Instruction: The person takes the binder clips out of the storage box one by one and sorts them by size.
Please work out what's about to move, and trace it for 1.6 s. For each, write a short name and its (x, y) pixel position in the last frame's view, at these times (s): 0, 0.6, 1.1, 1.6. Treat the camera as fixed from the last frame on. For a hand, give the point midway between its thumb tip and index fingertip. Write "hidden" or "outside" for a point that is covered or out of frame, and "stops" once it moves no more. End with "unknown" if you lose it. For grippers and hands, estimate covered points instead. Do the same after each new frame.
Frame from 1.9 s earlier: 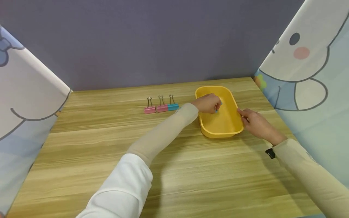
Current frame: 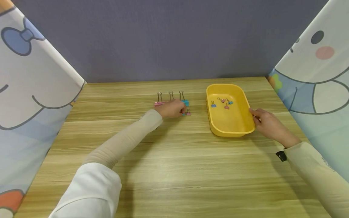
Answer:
left hand: (182, 116) (185, 114) (193, 104) unknown

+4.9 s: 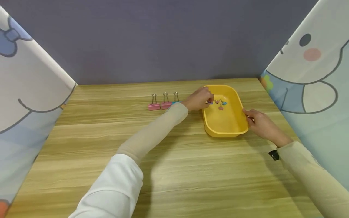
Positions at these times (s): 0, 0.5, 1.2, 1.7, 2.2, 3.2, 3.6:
small blue binder clip: (210, 104) (199, 102) (174, 114) (174, 116) (175, 116) hidden hidden
left hand: (212, 104) (200, 102) (172, 115) (172, 117) (175, 117) (208, 105) (218, 106)

